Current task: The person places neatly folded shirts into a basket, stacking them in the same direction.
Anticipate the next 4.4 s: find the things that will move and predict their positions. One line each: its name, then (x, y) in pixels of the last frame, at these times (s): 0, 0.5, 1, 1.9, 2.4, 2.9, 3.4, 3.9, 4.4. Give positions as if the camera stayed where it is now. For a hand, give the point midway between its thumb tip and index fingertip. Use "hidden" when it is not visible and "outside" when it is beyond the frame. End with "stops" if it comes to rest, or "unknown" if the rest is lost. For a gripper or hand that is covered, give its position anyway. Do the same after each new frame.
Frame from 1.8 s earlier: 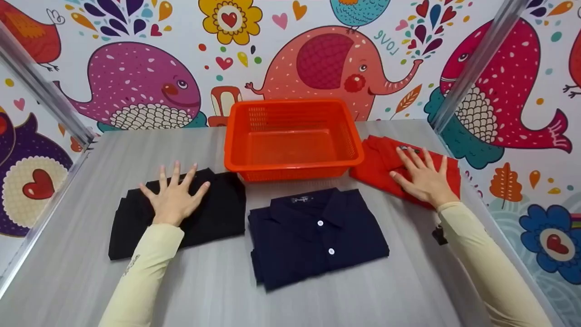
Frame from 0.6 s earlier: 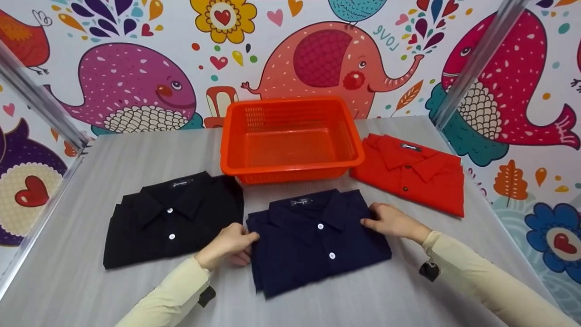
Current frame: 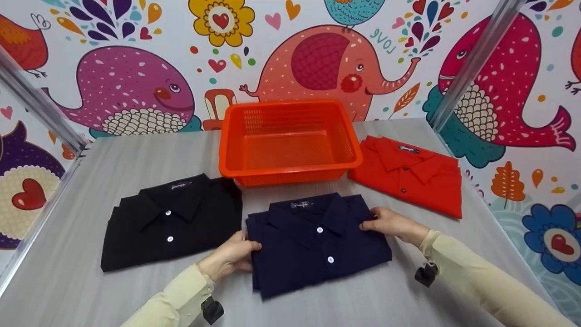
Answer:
folded navy blue shirt: (319, 244) (320, 244) (320, 232) (305, 159) (294, 128) (292, 128) (292, 151) stops
left hand: (258, 245) (252, 240) (256, 223) (242, 155) (238, 120) (235, 123) (219, 123) (199, 141) (212, 152)
right hand: (363, 227) (360, 230) (365, 226) (353, 150) (338, 115) (335, 114) (352, 119) (363, 130) (381, 143)

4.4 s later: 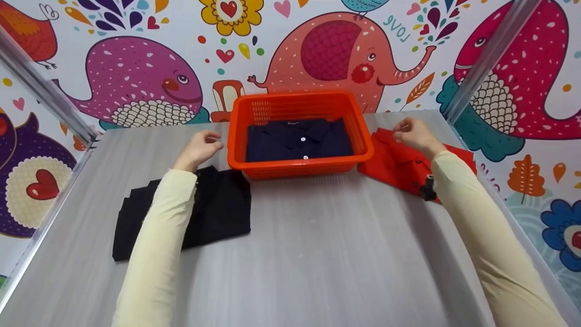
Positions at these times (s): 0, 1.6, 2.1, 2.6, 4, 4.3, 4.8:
folded red shirt: (418, 167) (418, 167) (419, 179) (420, 188) (413, 208) (412, 210) (406, 216)
left hand: (221, 144) (352, 191) (347, 196) (349, 194) (355, 208) (355, 211) (350, 216)

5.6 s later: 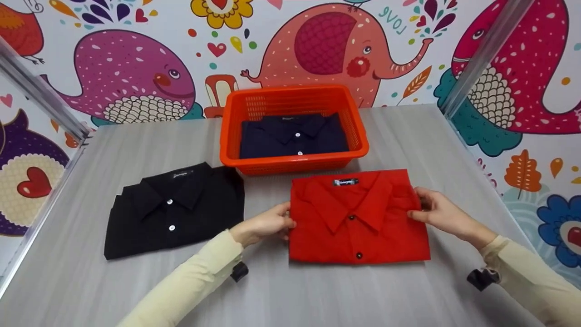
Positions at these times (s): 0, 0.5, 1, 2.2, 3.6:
folded red shirt: (357, 219) (340, 213) (332, 206) (316, 156) (293, 136)
left hand: (298, 225) (284, 225) (274, 210) (253, 150) (237, 115)
right hand: (404, 212) (392, 207) (383, 194) (368, 143) (350, 114)

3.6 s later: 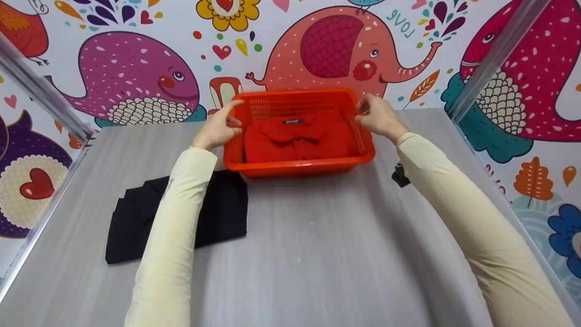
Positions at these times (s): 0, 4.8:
left hand: (241, 119) (133, 221)
right hand: (357, 118) (243, 194)

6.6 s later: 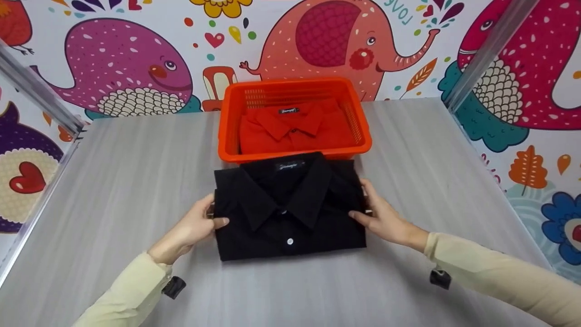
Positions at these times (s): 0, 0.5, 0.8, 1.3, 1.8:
folded black shirt: (289, 210) (311, 196) (315, 175) (310, 124) (294, 102)
left hand: (229, 211) (251, 194) (253, 175) (247, 125) (237, 104)
right hand: (348, 202) (372, 192) (380, 171) (376, 121) (353, 89)

